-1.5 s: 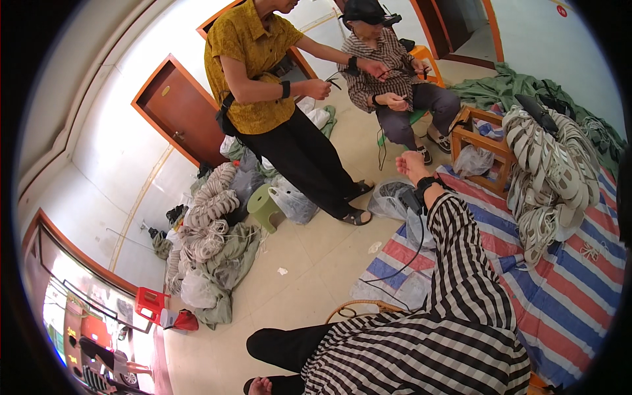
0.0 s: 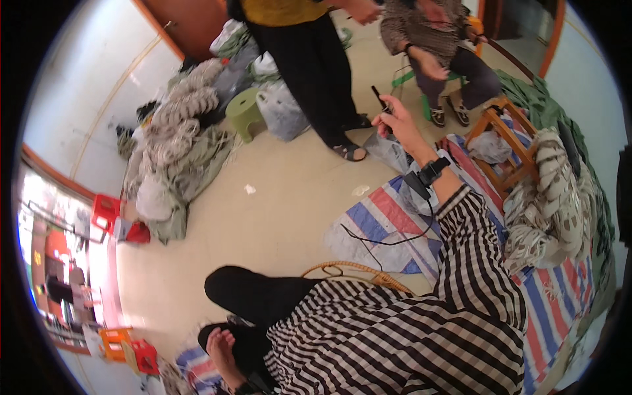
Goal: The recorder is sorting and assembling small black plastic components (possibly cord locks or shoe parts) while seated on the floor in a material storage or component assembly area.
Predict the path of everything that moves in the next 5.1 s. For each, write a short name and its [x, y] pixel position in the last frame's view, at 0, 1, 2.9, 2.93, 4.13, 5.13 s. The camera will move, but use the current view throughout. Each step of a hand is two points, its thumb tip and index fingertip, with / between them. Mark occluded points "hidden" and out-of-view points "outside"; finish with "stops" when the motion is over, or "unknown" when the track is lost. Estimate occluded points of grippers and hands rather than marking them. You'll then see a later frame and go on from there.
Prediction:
black strap with metal buckle: [383, 105] [245, 319] [234, 309] [233, 309] [240, 311] [240, 309]
left hand: [216, 334]/[217, 328] [238, 334]/[245, 331] [240, 325]/[235, 312] [240, 325]/[235, 312] [245, 321]/[231, 312] [248, 318]/[238, 308]
right hand: [385, 113]/[382, 99] [252, 319]/[251, 324] [234, 298]/[230, 300] [234, 298]/[230, 300] [238, 303]/[236, 305] [235, 302]/[240, 304]

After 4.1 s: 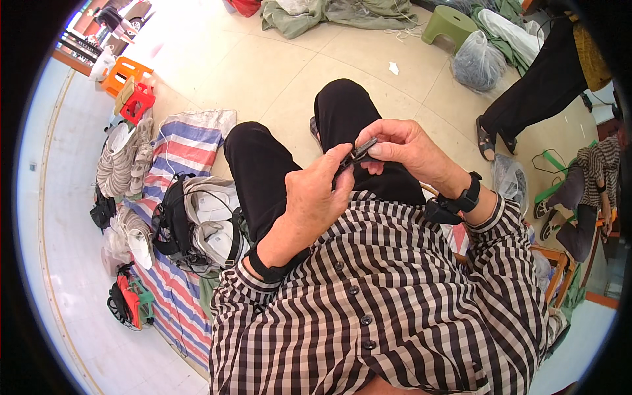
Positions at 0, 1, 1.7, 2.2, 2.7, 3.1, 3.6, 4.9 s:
black strap with metal buckle: [357, 154] [358, 152] [372, 146] [375, 149] [377, 153] [380, 155] [376, 150] [366, 159]
left hand: [345, 166]/[347, 145] [348, 166]/[351, 148] [355, 162]/[359, 138] [360, 155]/[366, 155] [362, 156]/[368, 157] [365, 155]/[372, 157] [363, 152]/[368, 155] [363, 156]/[364, 161]
right hand: [372, 147]/[360, 145] [373, 144]/[367, 148] [378, 148]/[371, 144] [382, 153]/[374, 144] [389, 144]/[378, 147] [388, 146]/[381, 151] [403, 123]/[394, 131] [379, 166]/[378, 156]

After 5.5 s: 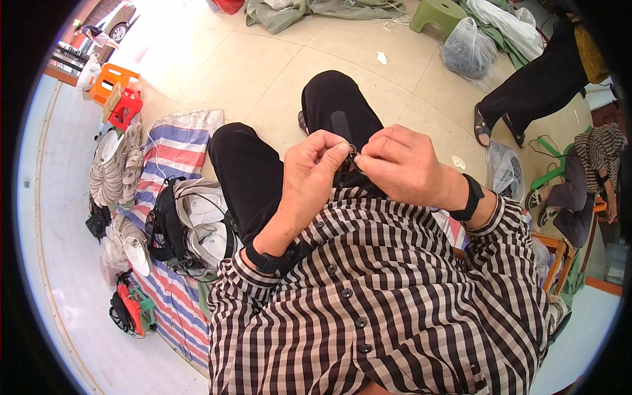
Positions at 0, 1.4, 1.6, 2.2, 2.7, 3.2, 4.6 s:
black strap with metal buckle: [349, 152] [353, 145] [348, 140] [366, 143] [352, 160] [330, 158] [282, 169]
left hand: [344, 147]/[347, 152] [347, 154]/[347, 145] [342, 148]/[343, 138] [368, 137]/[367, 136] [351, 156]/[346, 155] [320, 163]/[319, 161] [272, 170]/[276, 175]
right hand: [370, 168]/[367, 161] [365, 138]/[361, 134] [359, 132]/[353, 127] [372, 134]/[373, 131] [357, 153]/[353, 150] [343, 153]/[341, 147] [597, 159]/[594, 157]

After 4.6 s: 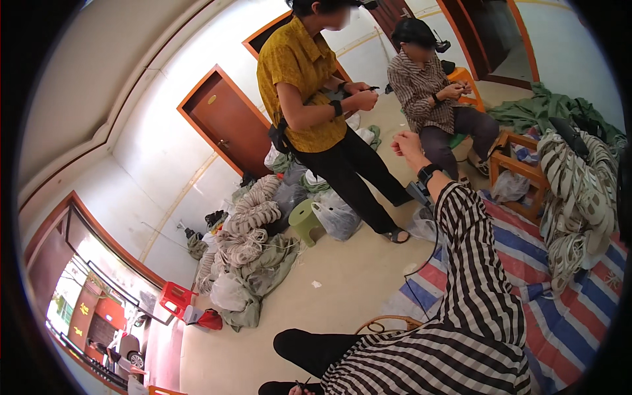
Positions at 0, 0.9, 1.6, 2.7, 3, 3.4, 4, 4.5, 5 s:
black strap with metal buckle: [302, 385] [302, 386] [302, 382] [302, 385] [301, 387] [282, 351] stops
left hand: [298, 389]/[302, 390] [298, 391]/[302, 390] [298, 385]/[299, 383] [298, 386]/[299, 384] [297, 388]/[298, 385] [279, 356]/[282, 353] [280, 354]/[278, 349] stops
right hand: [395, 136]/[393, 139] [388, 144]/[387, 148] [386, 166]/[385, 169] [382, 277]/[382, 280] [383, 282]/[383, 284] [335, 282]/[334, 285] [277, 334]/[276, 335] [282, 344]/[281, 346] [281, 344]/[281, 347]

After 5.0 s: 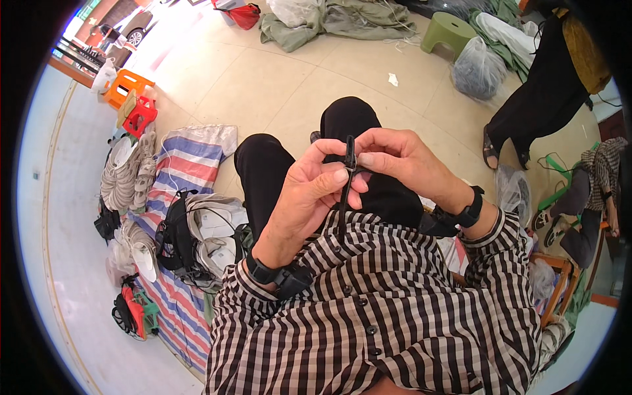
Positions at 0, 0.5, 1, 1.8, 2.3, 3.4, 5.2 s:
black strap with metal buckle: [350, 168] [359, 175] [352, 170] [345, 168] [349, 174] [347, 179] [348, 191]
left hand: [343, 170]/[348, 149] [352, 181]/[355, 160] [346, 177]/[350, 165] [340, 177]/[341, 156] [343, 181]/[346, 169] [339, 184]/[343, 179] [341, 192]/[341, 178]
right hand: [363, 157]/[353, 156] [370, 151]/[361, 145] [380, 122]/[364, 136] [360, 146]/[354, 159] [353, 161]/[348, 163] [353, 152]/[344, 153] [353, 161]/[338, 160]

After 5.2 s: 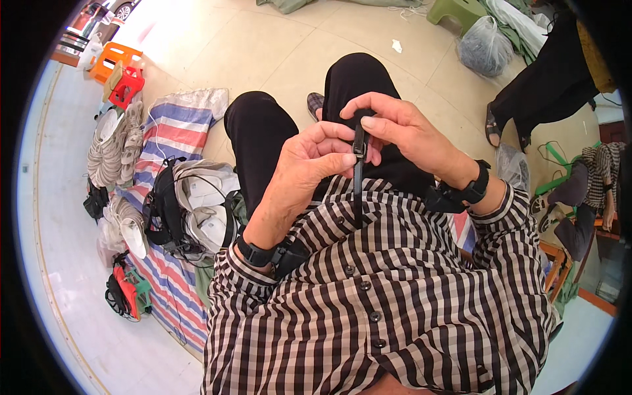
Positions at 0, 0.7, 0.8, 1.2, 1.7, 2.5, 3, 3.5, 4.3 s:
black strap with metal buckle: [359, 155] [354, 164] [354, 160] [359, 166] [359, 171] [351, 174] [354, 169] [353, 145] [300, 138]
left hand: [351, 155]/[351, 139] [346, 167]/[343, 153] [346, 163]/[343, 150] [352, 166]/[350, 155] [352, 169]/[352, 158] [348, 175]/[343, 162] [350, 168]/[345, 155] [349, 143]/[350, 136] [294, 139]/[297, 135]
right hand: [367, 121]/[348, 118] [363, 158]/[356, 150] [363, 158]/[359, 154] [369, 161]/[361, 157] [370, 166]/[364, 161] [363, 176]/[358, 173] [367, 172]/[359, 168] [365, 151]/[366, 146] [440, 104]/[435, 107]

